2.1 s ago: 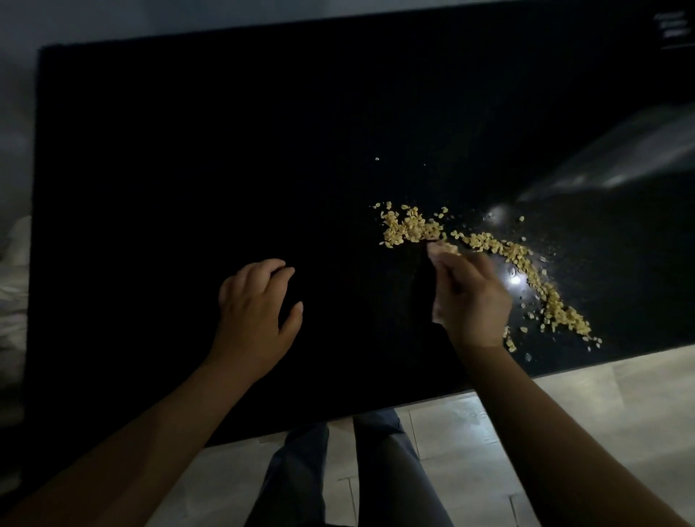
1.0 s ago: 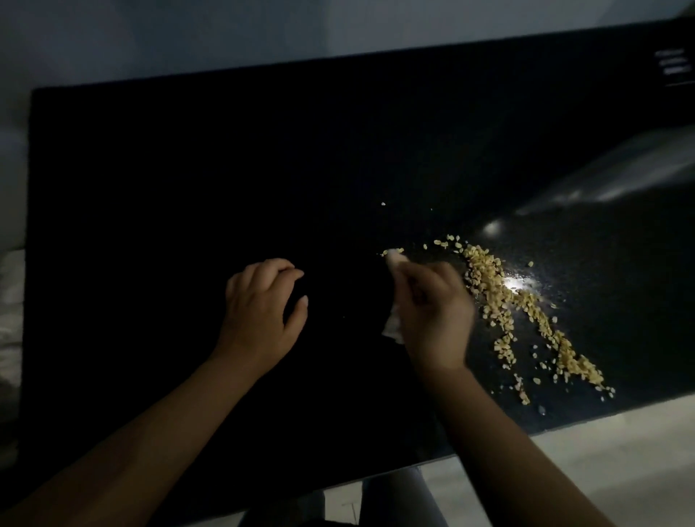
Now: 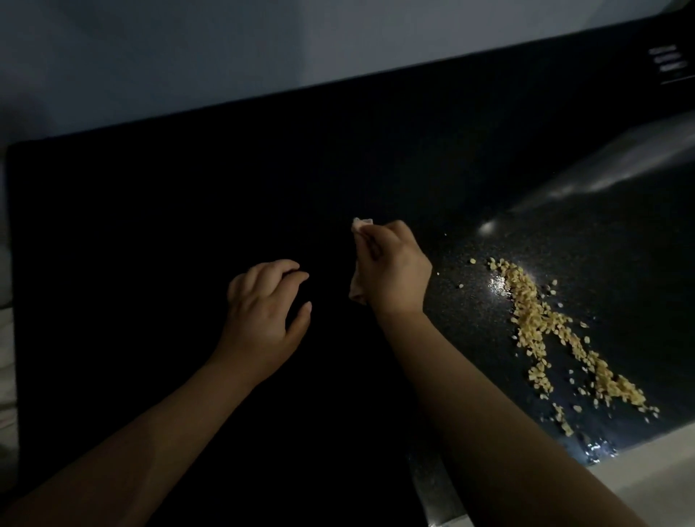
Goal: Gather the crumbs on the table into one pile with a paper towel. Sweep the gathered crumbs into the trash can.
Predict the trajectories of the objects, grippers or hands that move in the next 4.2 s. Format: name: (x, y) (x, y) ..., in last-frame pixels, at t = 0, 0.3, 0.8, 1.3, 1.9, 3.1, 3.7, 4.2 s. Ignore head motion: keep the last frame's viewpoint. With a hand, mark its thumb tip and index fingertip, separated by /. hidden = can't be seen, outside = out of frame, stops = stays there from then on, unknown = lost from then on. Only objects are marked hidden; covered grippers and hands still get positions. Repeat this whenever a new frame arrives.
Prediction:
pink patterned paper towel: (358, 255) (444, 268) (433, 358) (510, 357) (525, 398) outside outside outside
pile of yellow crumbs: (545, 326) (548, 323) (568, 339) (569, 319) (578, 347) (565, 347) stops
left hand: (308, 300)/(305, 275) (313, 297)/(306, 275) (336, 319)/(327, 291) (365, 355)/(352, 321) (401, 377)/(393, 339) outside outside outside
right hand: (358, 233)/(360, 229) (460, 236)/(461, 235) (439, 325)/(439, 314) (522, 326)/(523, 318) (533, 401)/(528, 383) outside outside outside

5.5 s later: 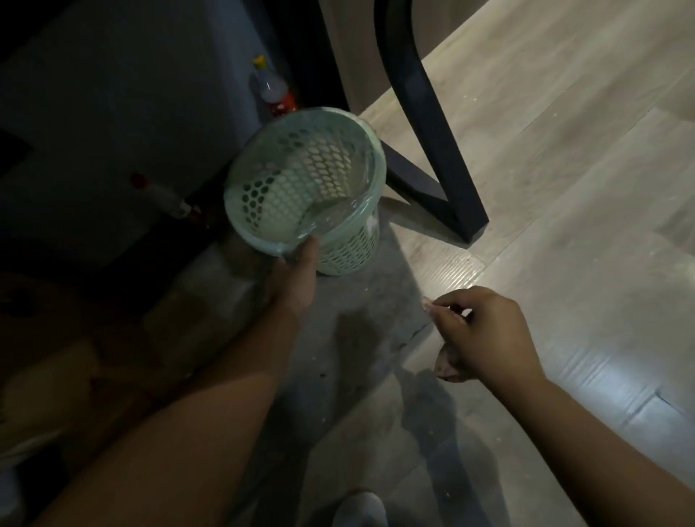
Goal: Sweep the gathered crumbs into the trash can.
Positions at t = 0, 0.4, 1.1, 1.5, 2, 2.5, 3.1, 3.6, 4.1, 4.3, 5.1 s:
pink patterned paper towel: (447, 363) (429, 352) outside hidden hidden hidden hidden hidden hidden hidden hidden
green plastic mesh trash can: (309, 190) (310, 194) (343, 423) hidden hidden hidden hidden hidden hidden hidden hidden
left hand: (316, 225)/(295, 253) (314, 234)/(311, 237) outside/(248, 501) unknown
right hand: (428, 301)/(430, 308) (413, 299)/(413, 303) outside unknown

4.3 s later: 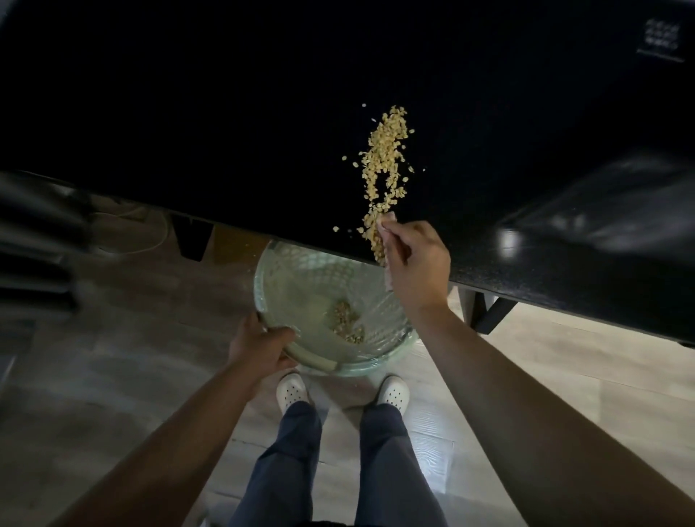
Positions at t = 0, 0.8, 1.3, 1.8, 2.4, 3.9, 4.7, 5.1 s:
pink patterned paper towel: (386, 241) (446, 178) (376, 199) (331, 287) (424, 139) (301, 204) (387, 172) (406, 118)
pile of yellow crumbs: (383, 174) (382, 167) (372, 168) (378, 148) (378, 148) (323, 240) (332, 306) (351, 292)
green plastic mesh trash can: (335, 309) (342, 299) (335, 297) (310, 303) (325, 287) (308, 300) (327, 299) (343, 294)
left hand: (295, 329)/(277, 310) (297, 317)/(280, 302) (294, 320)/(275, 304) (275, 323)/(260, 307) (279, 306)/(263, 292) (260, 324)/(245, 309) (275, 319)/(259, 298) (290, 310)/(274, 296)
right hand: (386, 231)/(385, 224) (454, 151)/(453, 143) (375, 194)/(370, 186) (335, 277)/(327, 267) (434, 112)/(431, 103) (309, 207)/(296, 201) (390, 146)/(378, 140) (406, 90)/(400, 91)

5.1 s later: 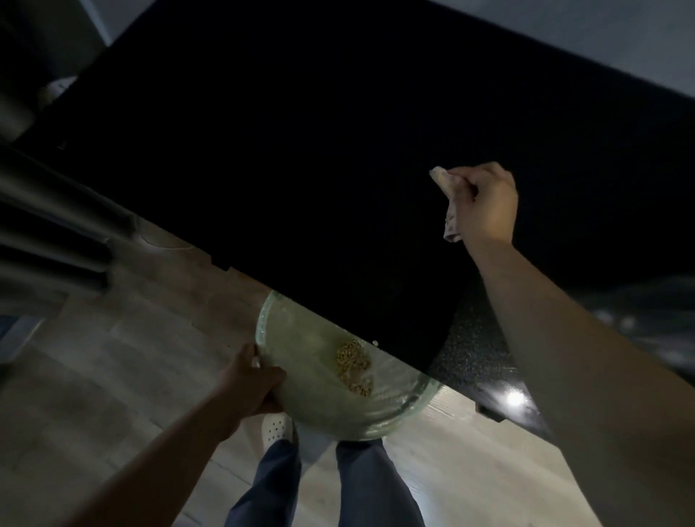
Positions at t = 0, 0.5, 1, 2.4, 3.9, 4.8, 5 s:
pink patterned paper towel: (450, 203) (385, 270) (353, 348) (338, 332) (335, 308) (368, 346) (330, 326)
pile of yellow crumbs: (353, 365) (350, 363) (330, 380) (331, 383) (330, 383) (316, 395) (302, 384)
green plastic mesh trash can: (343, 367) (338, 365) (314, 370) (313, 371) (313, 374) (311, 382) (298, 371)
left hand: (284, 373)/(273, 351) (280, 371)/(273, 350) (263, 378)/(256, 351) (264, 382)/(257, 357) (259, 386)/(254, 357) (255, 384)/(254, 356) (244, 377)/(241, 350)
right hand: (454, 177)/(449, 175) (392, 260)/(384, 250) (361, 338)/(354, 323) (346, 342)/(335, 328) (342, 314)/(333, 301) (374, 350)/(380, 329) (335, 332)/(338, 308)

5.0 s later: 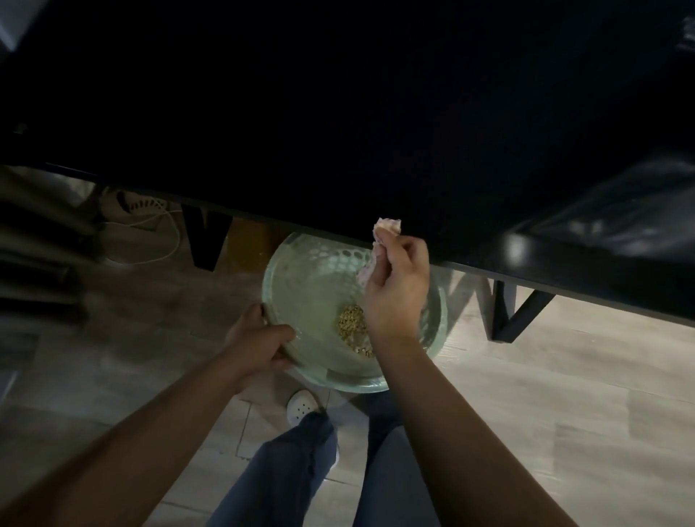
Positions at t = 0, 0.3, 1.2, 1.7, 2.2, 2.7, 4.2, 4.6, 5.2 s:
pink patterned paper towel: (377, 248) (355, 253) (357, 237) (323, 294) (362, 276) (342, 237) (513, 436) (558, 457) (506, 403)
pile of yellow crumbs: (351, 326) (336, 322) (324, 323) (313, 328) (313, 331) (301, 324) (453, 408) (497, 404) (499, 334)
green plastic mesh trash can: (345, 312) (334, 308) (327, 307) (319, 308) (321, 310) (311, 305) (436, 384) (475, 384) (479, 310)
left hand: (294, 331)/(282, 308) (280, 329)/(269, 309) (274, 331)/(261, 311) (267, 337)/(251, 315) (267, 337)/(251, 315) (259, 335)/(246, 313) (388, 402)/(374, 375) (445, 400)/(423, 379) (454, 335)/(444, 324)
right hand: (383, 252)/(380, 228) (361, 256)/(350, 239) (363, 239)/(357, 220) (340, 295)/(326, 289) (381, 260)/(376, 241) (359, 212)/(354, 196) (525, 423)/(525, 409) (567, 448)/(571, 435) (514, 397)/(517, 389)

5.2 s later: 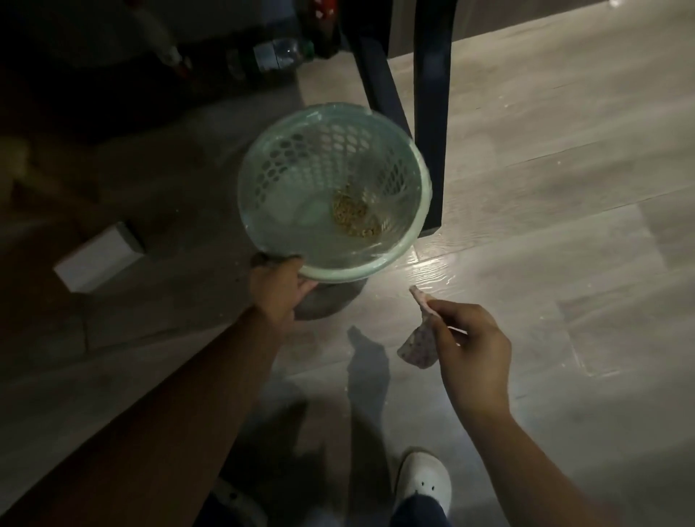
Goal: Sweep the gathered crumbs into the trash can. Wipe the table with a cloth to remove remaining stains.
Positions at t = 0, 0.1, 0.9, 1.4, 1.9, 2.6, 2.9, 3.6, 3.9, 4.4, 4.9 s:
pink patterned paper towel: (421, 335) (414, 324) outside hidden hidden hidden hidden hidden hidden hidden hidden
pile of yellow crumbs: (354, 214) (357, 197) (364, 138) (364, 138) (364, 138) hidden hidden hidden hidden hidden hidden
green plastic mesh trash can: (333, 196) (335, 175) (327, 40) (327, 40) (327, 40) hidden hidden hidden hidden hidden hidden
left hand: (302, 259)/(288, 250) (303, 233)/(288, 231) (304, 427)/(310, 357) unknown
right hand: (434, 316)/(428, 298) (429, 306)/(421, 288) outside unknown

